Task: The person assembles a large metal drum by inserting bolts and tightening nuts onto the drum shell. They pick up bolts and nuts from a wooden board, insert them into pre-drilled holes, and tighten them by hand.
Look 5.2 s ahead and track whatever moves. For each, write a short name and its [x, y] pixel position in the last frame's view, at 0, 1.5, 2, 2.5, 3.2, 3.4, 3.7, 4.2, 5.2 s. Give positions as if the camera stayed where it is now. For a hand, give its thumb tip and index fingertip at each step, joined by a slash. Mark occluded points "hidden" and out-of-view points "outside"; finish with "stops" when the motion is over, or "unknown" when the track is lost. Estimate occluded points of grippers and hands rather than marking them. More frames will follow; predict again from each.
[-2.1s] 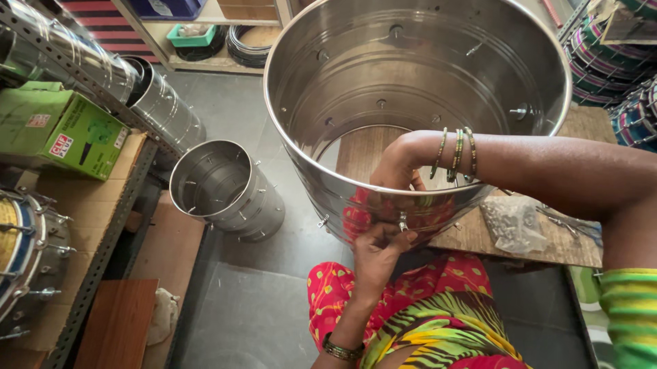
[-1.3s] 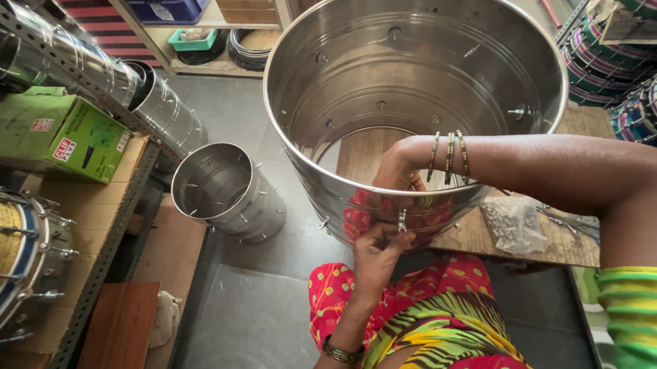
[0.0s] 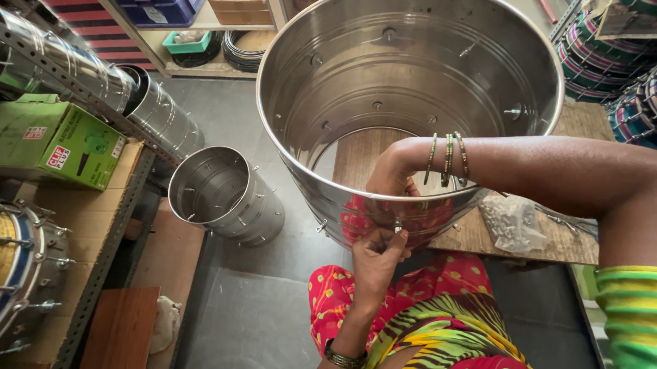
right hand: [397, 226]/[398, 230] [396, 222]/[392, 227] [397, 227]/[395, 236] [398, 216]/[399, 217] [400, 215]/[394, 222] [397, 214]/[391, 221] stops

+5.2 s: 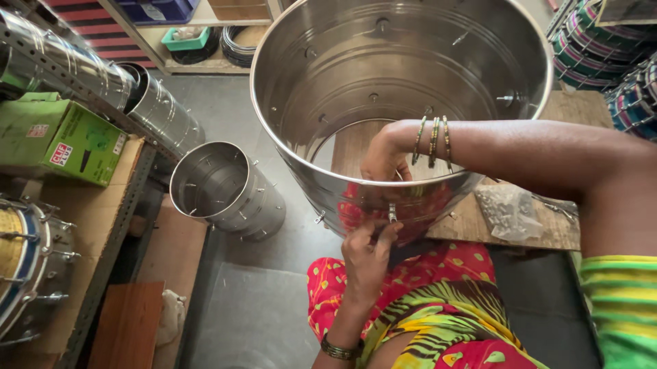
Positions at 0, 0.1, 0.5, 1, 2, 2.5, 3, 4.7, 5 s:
large steel drum shell: [398, 103] [398, 103] [398, 103] [392, 125] [396, 120] [393, 129] [393, 128] [400, 112] [393, 105]
chrome lug bolt: [392, 213] [391, 214] [393, 196] [393, 196] [393, 196] hidden hidden hidden hidden
left hand: [394, 225]/[392, 224] [394, 225]/[390, 224] [351, 198]/[339, 192] [328, 129]/[325, 138] [452, 175]/[446, 155] [370, 191]/[337, 167] [466, 186]/[469, 164] [375, 150]/[361, 168] [363, 147]/[356, 164]
right hand: [388, 203]/[385, 207] [380, 192]/[378, 195] [392, 124]/[382, 112] [446, 142]/[453, 150] unknown

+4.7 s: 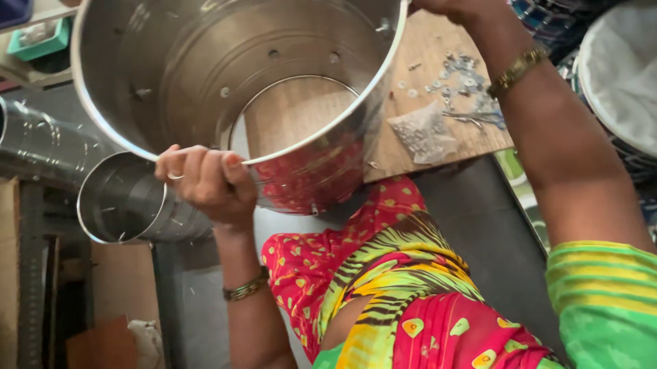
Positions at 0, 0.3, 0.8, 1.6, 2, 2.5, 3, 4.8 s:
large steel drum shell: [251, 92] [239, 86] [247, 78] [263, 82] [256, 85] [255, 85] [213, 113] hidden
chrome lug bolt: hidden hidden hidden [443, 96] [443, 96] [443, 96] [426, 84] [460, 95]
left hand: [228, 151]/[232, 169] [211, 152]/[225, 166] [189, 182]/[205, 179] [180, 211]/[189, 194] [166, 221]/[171, 197] [170, 221]/[178, 202] [147, 248]/[132, 241] unknown

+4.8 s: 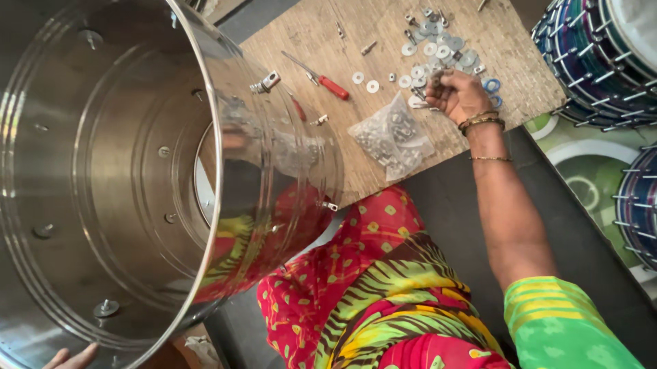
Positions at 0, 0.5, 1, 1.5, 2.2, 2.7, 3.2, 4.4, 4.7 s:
large steel drum shell: hidden [149, 188] [148, 191] [134, 211] [93, 213] [70, 248] [112, 358] stops
chrome lug bolt: [436, 81] [434, 129] hidden hidden hidden hidden [322, 283] [267, 355] [270, 350]
right hand: [444, 77]/[436, 78] [424, 131]/[432, 129] [420, 158]/[424, 158] [413, 162]/[418, 162] [419, 155]/[420, 155] [436, 148]/[435, 147] [350, 264]/[343, 255] [302, 320]/[301, 309] [304, 311]/[307, 304]

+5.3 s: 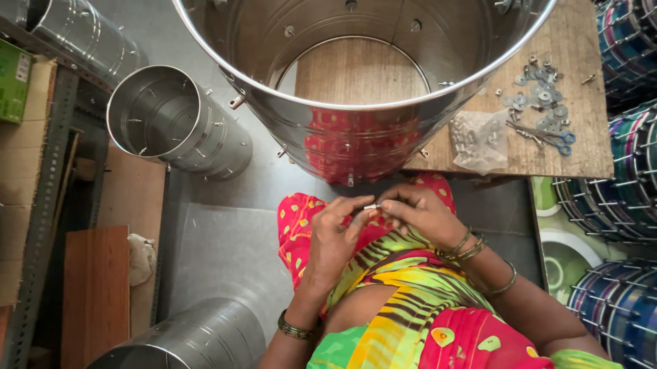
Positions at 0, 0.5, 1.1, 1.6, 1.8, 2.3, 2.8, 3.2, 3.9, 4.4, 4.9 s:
chrome lug bolt: [372, 207] [372, 205] [371, 205] [373, 203] [375, 206] [373, 204] [376, 206] [371, 202] [360, 203] stops
left hand: [372, 210]/[369, 195] [370, 208]/[367, 203] [372, 207]/[364, 203] [372, 206]/[364, 204] [376, 208]/[367, 205] [374, 207]/[365, 204] [378, 209]/[368, 204] [369, 207]/[359, 204] [358, 207]/[351, 203] stops
right hand: [386, 203]/[379, 209] [391, 201]/[382, 202] [388, 201]/[380, 204] [395, 198]/[383, 197] [391, 199]/[382, 202] [394, 200]/[382, 200] [392, 197]/[382, 207] [409, 201]/[391, 182] [407, 206]/[391, 195] [408, 198]/[395, 192] [408, 198]/[396, 190]

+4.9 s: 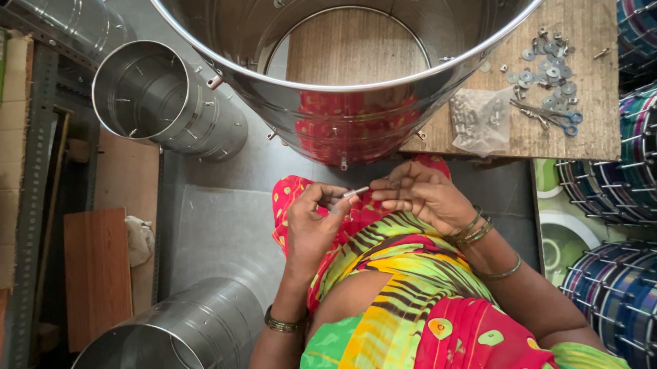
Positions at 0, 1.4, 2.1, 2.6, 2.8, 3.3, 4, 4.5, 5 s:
chrome lug bolt: [355, 193] [373, 191] [376, 190] [386, 187] [388, 185] [426, 136] [412, 99] [412, 96] [414, 106]
left hand: [353, 197]/[345, 194] [363, 195]/[360, 193] [364, 195]/[363, 195] [374, 193]/[374, 195] [383, 196]/[381, 196] [415, 149]/[416, 147] [404, 116]/[412, 117] [408, 115]/[408, 112] [414, 126]/[416, 118]
right hand: [404, 185]/[392, 177] [392, 187]/[385, 183] [394, 187]/[386, 182] [391, 193]/[383, 184] [396, 190]/[385, 182] [465, 170]/[441, 172] [478, 181]/[461, 182] [473, 182]/[458, 182] [433, 119]/[427, 109]

